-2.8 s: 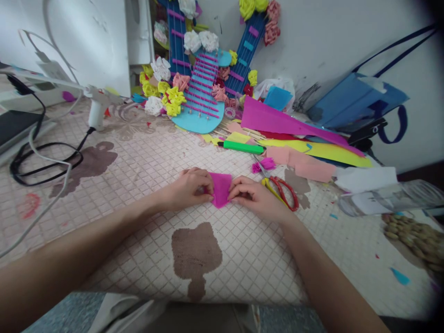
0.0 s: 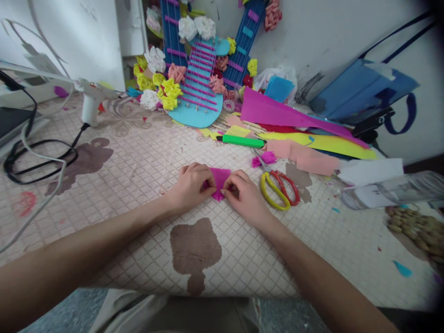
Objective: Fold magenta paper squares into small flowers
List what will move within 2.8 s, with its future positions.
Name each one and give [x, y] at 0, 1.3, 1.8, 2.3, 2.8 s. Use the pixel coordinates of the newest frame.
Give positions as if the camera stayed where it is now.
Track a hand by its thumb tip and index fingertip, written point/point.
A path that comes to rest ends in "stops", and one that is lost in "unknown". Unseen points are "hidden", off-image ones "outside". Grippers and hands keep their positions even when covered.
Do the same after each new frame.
left hand: [212, 188]/[211, 189] [211, 188]/[212, 189] [212, 188]/[214, 190] [215, 193]/[213, 189] [215, 204]/[213, 189]
right hand: [225, 190]/[226, 192] [226, 190]/[225, 190] [226, 190]/[224, 192] [225, 193]/[223, 192] [223, 202]/[223, 192]

